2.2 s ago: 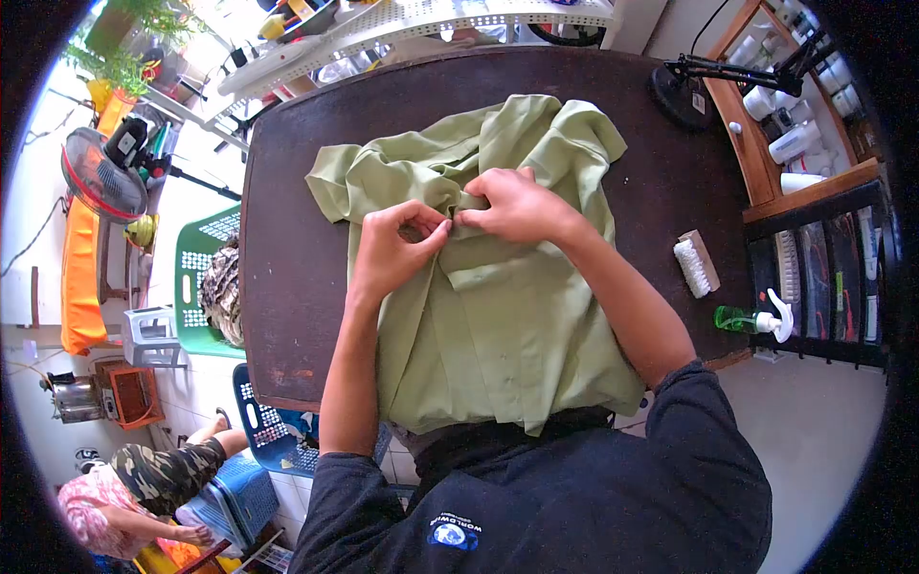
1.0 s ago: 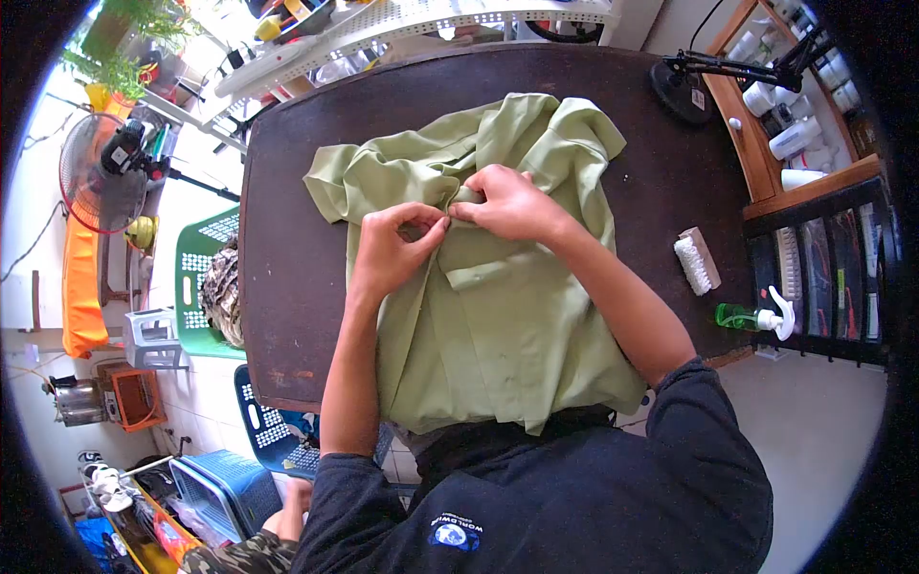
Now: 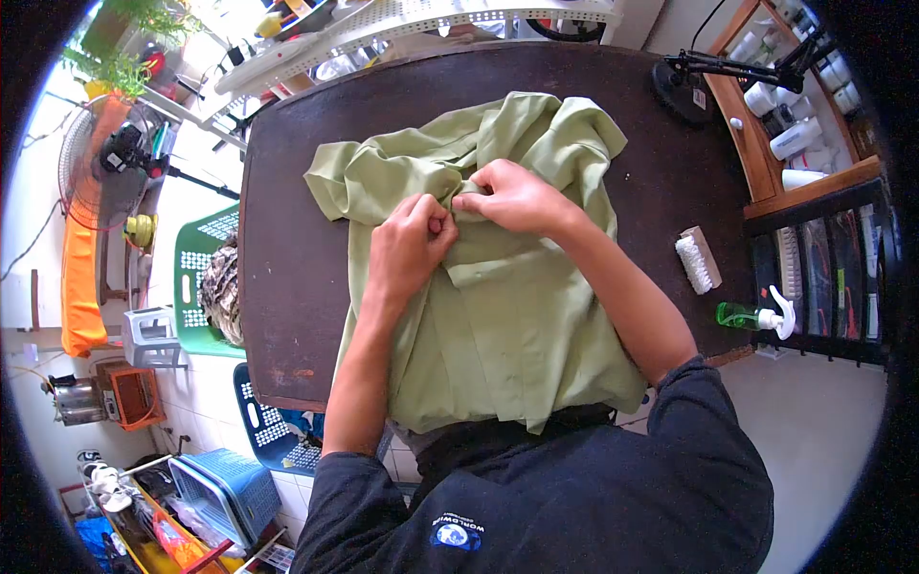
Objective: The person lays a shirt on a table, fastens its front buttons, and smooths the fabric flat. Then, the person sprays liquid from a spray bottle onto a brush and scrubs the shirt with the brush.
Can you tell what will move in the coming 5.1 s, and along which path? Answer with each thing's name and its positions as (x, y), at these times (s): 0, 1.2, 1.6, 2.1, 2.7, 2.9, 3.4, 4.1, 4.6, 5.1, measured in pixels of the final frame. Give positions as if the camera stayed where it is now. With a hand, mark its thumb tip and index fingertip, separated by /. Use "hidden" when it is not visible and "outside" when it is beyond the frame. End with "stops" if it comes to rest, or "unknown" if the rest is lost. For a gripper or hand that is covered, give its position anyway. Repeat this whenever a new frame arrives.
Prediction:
light green short-sleeved shirt: (484, 263) (482, 260) (482, 262) (479, 273) (466, 258) (462, 254) (461, 246) (458, 242) (460, 231) (460, 230)
left hand: (445, 226)/(436, 227) (289, 196)/(308, 241) (322, 245)/(330, 256) (450, 272)/(434, 268) (446, 271)/(444, 266) (446, 271)/(444, 266) (445, 267)/(445, 263) (449, 263)/(448, 257) stops
right hand: (464, 204)/(491, 216) (498, 311)/(492, 304) (496, 309)/(489, 297) (493, 258)/(507, 256) (481, 258)/(485, 252) (478, 263)/(479, 250) (476, 260)/(475, 244) (474, 252)/(475, 249) (472, 251)/(470, 248) (469, 256)/(468, 254)

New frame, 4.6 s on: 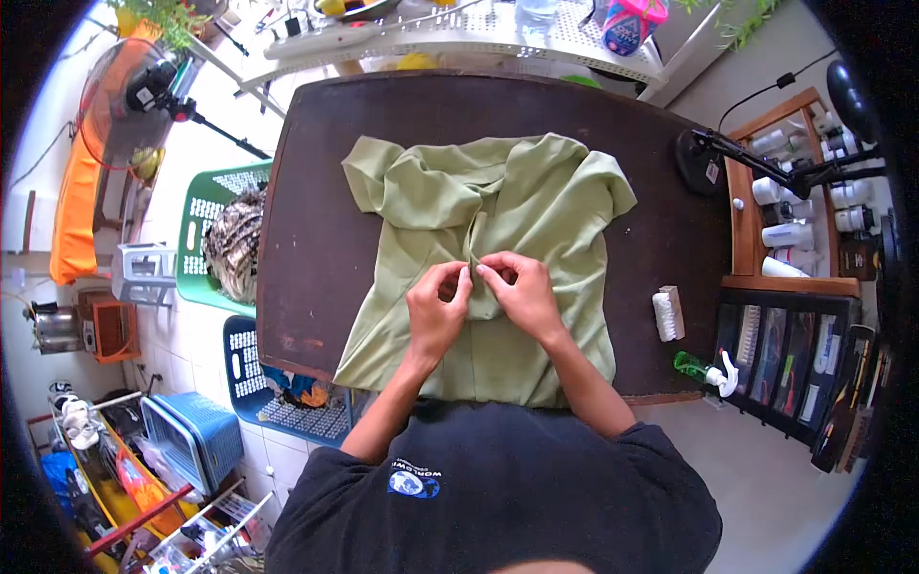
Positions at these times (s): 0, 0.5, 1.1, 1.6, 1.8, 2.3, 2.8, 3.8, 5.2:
left hand: (467, 274)/(467, 267) (467, 276)/(466, 267) (472, 281)/(468, 270) (471, 280)/(465, 275) (468, 285)/(462, 276) (457, 303)/(454, 293) (461, 303)/(460, 294) (470, 303)/(471, 290) (472, 300)/(471, 288)
right hand: (486, 270)/(484, 266) (482, 273)/(481, 271) (481, 272)/(477, 269) (482, 273)/(480, 271) (491, 269)/(489, 269) (497, 294)/(507, 291) (493, 297)/(492, 292) (486, 292)/(484, 288) (488, 289)/(487, 288)

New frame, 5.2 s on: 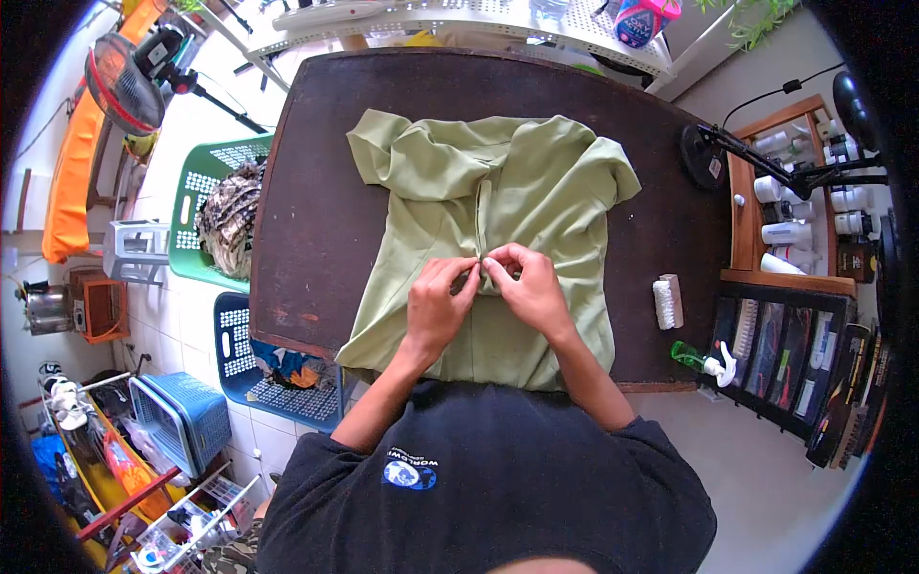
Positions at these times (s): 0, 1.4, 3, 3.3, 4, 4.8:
left hand: (474, 276)/(474, 263) (451, 302)/(450, 288) (461, 295)/(460, 287) unknown
right hand: (490, 266)/(489, 265) (494, 302)/(499, 287) (484, 294)/(484, 280) (485, 291)/(486, 279) (484, 288)/(484, 281) (482, 291)/(480, 285)

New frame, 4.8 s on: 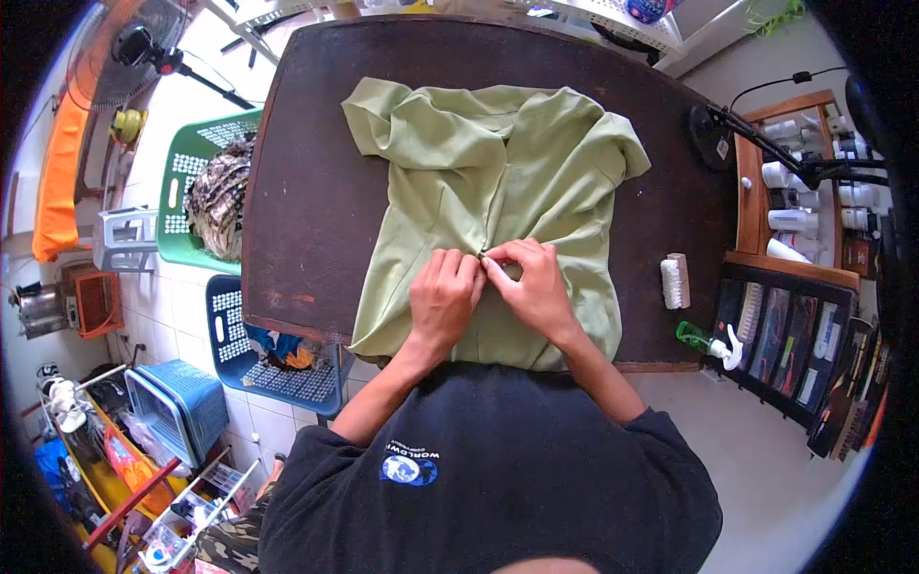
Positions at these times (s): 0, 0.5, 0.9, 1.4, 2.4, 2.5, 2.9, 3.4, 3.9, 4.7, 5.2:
light green short-sleeved shirt: (492, 221) (493, 223) (493, 223) (493, 222) (498, 208) (498, 204) (500, 204) (497, 197) stops
left hand: (473, 269)/(470, 268) (472, 270)/(468, 269) (476, 268)/(471, 268) (476, 267)/(468, 269) (449, 160)/(437, 125) (450, 154)/(438, 118) (459, 217)/(449, 198) (461, 236)/(457, 225) (466, 234)/(464, 224) stops
right hand: (489, 267)/(487, 261) (492, 263)/(491, 258) (490, 265)/(488, 260) (489, 265)/(489, 260) (543, 154)/(555, 116) (545, 147)/(557, 110) (532, 221)/(533, 202) (495, 227)/(497, 215) (514, 224)/(518, 216) (528, 221)/(533, 214) (513, 223)/(522, 220)

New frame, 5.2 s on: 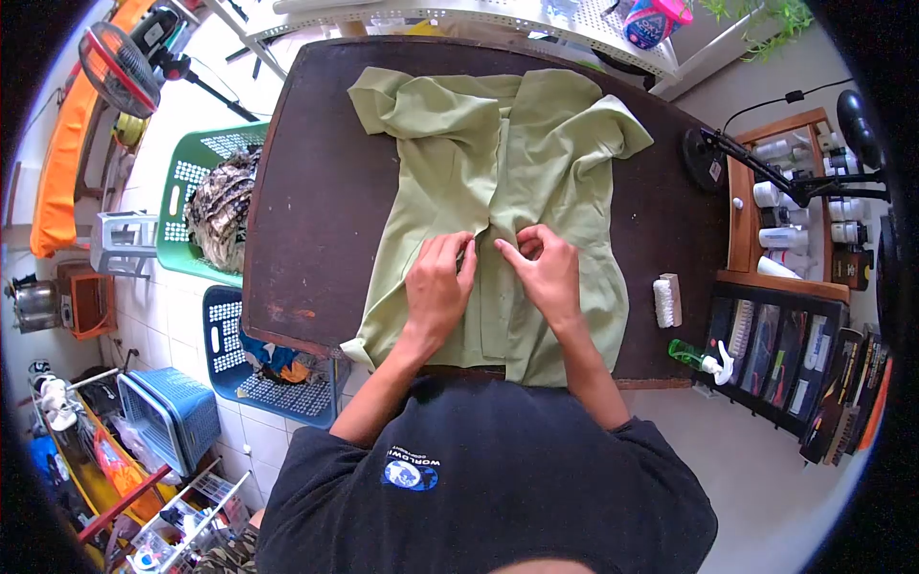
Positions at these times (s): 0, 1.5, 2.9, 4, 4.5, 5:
left hand: (470, 250)/(469, 239) (494, 253)/(491, 244) (468, 283)/(466, 271) (485, 280)/(484, 270) stops
right hand: (512, 245)/(521, 242) (507, 244)/(506, 243) (513, 272)/(517, 266) (508, 275)/(509, 271) stops

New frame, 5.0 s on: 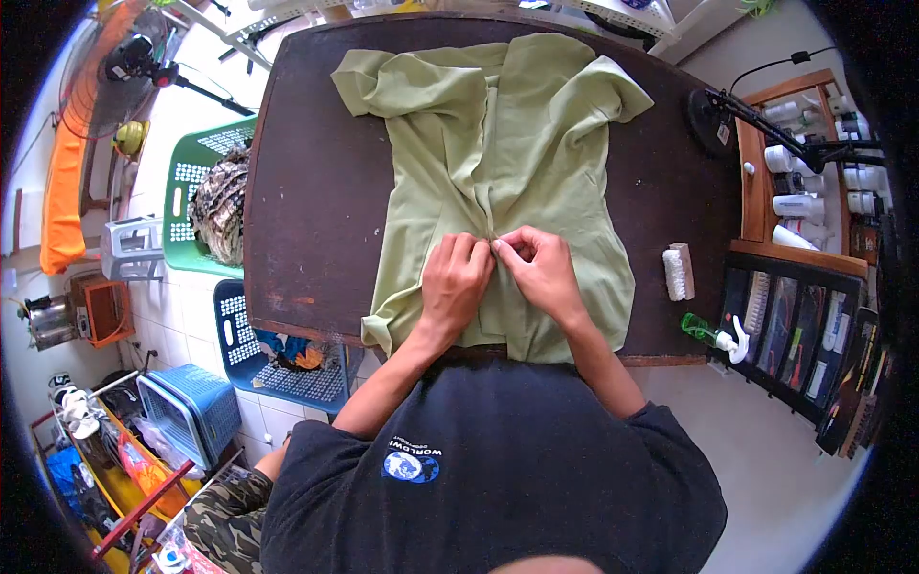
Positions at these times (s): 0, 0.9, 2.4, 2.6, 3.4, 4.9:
left hand: (486, 255)/(483, 250) (468, 283)/(463, 274) unknown
right hand: (501, 247)/(500, 249) (505, 279)/(509, 271) (506, 277)/(506, 278) (507, 276)/(506, 278) (511, 289)/(514, 283) (510, 302)/(509, 299)

